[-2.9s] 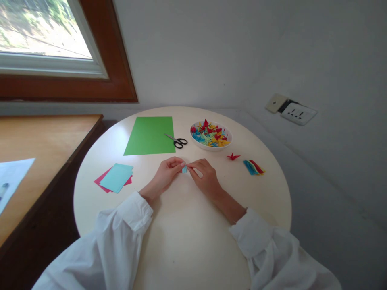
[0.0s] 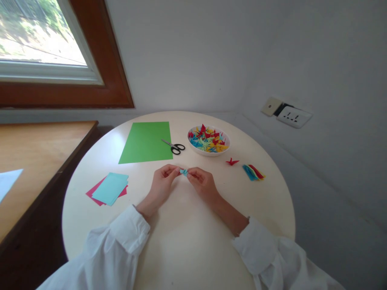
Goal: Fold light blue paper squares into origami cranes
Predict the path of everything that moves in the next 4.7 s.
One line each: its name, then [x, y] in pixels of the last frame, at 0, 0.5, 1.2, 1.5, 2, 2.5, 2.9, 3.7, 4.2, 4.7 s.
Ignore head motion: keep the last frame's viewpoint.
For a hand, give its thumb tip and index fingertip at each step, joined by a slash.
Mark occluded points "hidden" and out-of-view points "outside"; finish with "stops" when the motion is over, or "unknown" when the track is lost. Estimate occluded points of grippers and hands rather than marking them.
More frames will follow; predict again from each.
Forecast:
light blue origami crane: [184, 172] [182, 171] [182, 170] [182, 169] [184, 169] [185, 172] [184, 169] [190, 170] [225, 162] [224, 164]
left hand: [182, 169]/[182, 170] [176, 166]/[176, 168] [175, 167]/[174, 167] [177, 167]/[176, 167] [179, 168]/[177, 168] [183, 171]/[181, 176] [182, 169]/[181, 176] [188, 174]/[187, 177] [182, 168]/[178, 177] [180, 167]/[176, 175]
right hand: [187, 175]/[186, 176] [188, 173]/[187, 176] [190, 173]/[188, 175] [190, 172]/[189, 174] [191, 170]/[190, 174] [192, 171]/[191, 175] [199, 165]/[198, 168] [195, 169]/[194, 171] [230, 162]/[228, 163] [229, 162]/[229, 161]

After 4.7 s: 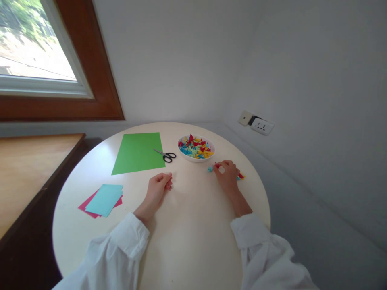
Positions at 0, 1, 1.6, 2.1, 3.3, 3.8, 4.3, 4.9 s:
small light blue paper square: hidden [114, 193] [115, 192] [113, 188] [184, 179] [184, 183] [185, 186] [185, 186]
left hand: [173, 174]/[170, 181] [118, 198]/[113, 184] [118, 198]/[118, 186] [121, 185]/[117, 175] [179, 181]/[181, 183] [177, 189]/[180, 192] [176, 190]/[180, 189] [178, 194]/[185, 191]
right hand: [215, 166]/[215, 166] [208, 166]/[207, 166] [207, 167]/[205, 168] [201, 171]/[199, 169] [189, 180]/[186, 182] [190, 186]/[189, 188] [190, 182]/[189, 186] [189, 182]/[188, 183]

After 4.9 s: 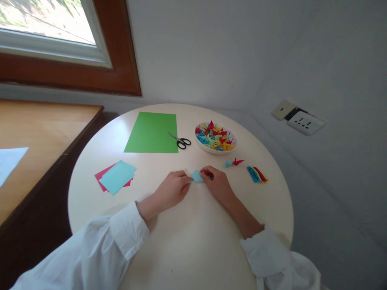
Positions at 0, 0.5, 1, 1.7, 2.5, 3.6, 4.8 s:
left hand: [188, 184]/[196, 182] [187, 184]/[195, 182] [187, 184]/[194, 183] [188, 184]/[193, 184] [194, 191]/[197, 182] [197, 192]/[199, 180] [182, 192]/[188, 183]
right hand: [202, 174]/[200, 174] [202, 173]/[199, 174] [201, 173]/[198, 174] [201, 173]/[198, 174] [200, 173]/[198, 174] [215, 173]/[209, 171] [209, 186]/[202, 182]

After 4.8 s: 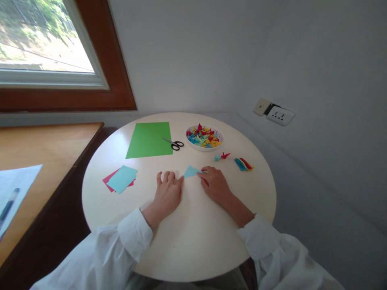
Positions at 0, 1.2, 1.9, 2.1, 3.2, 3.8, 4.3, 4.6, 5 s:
small light blue paper square: [191, 172] [191, 171] [193, 180] [192, 177] [194, 178] stops
left hand: [179, 185]/[184, 178] [184, 176]/[189, 175] [184, 181]/[192, 181] [186, 181]/[189, 179] [191, 182]/[191, 187] [189, 183]/[189, 188] [189, 183]/[194, 175] stops

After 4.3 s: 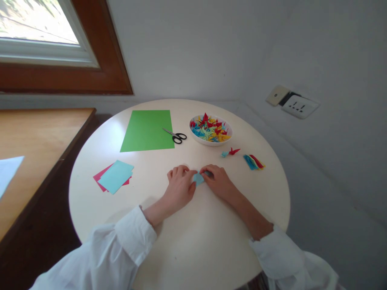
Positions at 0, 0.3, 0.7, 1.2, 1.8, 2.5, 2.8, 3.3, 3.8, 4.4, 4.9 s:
small light blue paper square: [198, 178] [198, 178] [198, 178] [200, 177] [199, 177] [200, 177] [201, 176] [200, 175] [199, 177] [186, 164] [186, 168]
left hand: [192, 183]/[198, 173] [193, 183]/[198, 174] [193, 183]/[198, 174] [193, 183]/[197, 173] [193, 185]/[197, 171] [187, 179]/[196, 172] [192, 180]/[196, 172] [195, 183]/[193, 167] [191, 183]/[196, 173] [178, 171]/[184, 169] [178, 167]/[179, 169]
right hand: [204, 175]/[199, 175] [204, 175]/[200, 175] [203, 175]/[200, 175] [210, 172]/[207, 168] [211, 184]/[200, 180] [207, 195]/[191, 187] [211, 191]/[199, 181] [207, 178]/[206, 170] [208, 181]/[207, 180] [195, 168]/[188, 167] [193, 171]/[188, 169]

